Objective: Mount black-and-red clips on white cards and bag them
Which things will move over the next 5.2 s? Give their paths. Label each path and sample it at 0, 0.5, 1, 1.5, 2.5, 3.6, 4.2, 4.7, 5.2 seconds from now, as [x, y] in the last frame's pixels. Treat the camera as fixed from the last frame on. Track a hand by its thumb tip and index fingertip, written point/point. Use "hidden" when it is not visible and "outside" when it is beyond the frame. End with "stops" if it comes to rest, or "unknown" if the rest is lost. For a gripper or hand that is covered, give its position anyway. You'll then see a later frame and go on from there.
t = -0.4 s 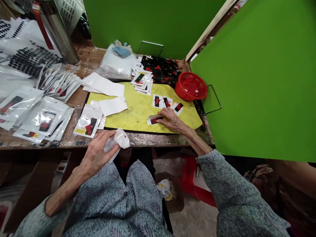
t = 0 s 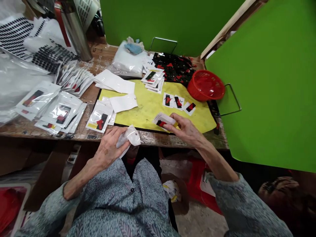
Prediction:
white plastic pouch: [129, 138] [128, 141] [122, 151] [114, 169] [120, 151] [121, 151] [122, 154] [119, 157] [120, 165]
white card with black-and-red clip: [163, 122] [143, 145] [137, 142] [128, 159] [131, 151] [128, 150] [125, 149] [124, 152] [116, 165]
left hand: [128, 139]/[129, 130] [127, 142]/[131, 133] [129, 153]/[127, 142] [127, 149]/[124, 150] [126, 144]/[117, 151] [123, 149]/[121, 155] [121, 147]/[118, 154] [122, 146]/[121, 144] [125, 149]/[122, 155]
right hand: [162, 124]/[166, 124] [142, 146]/[140, 141] [136, 142]/[137, 138] [129, 159]/[128, 153] [127, 149]/[130, 155] [129, 154]/[125, 149] [125, 150]/[126, 153] [124, 148]/[131, 154] [121, 163]/[128, 161]

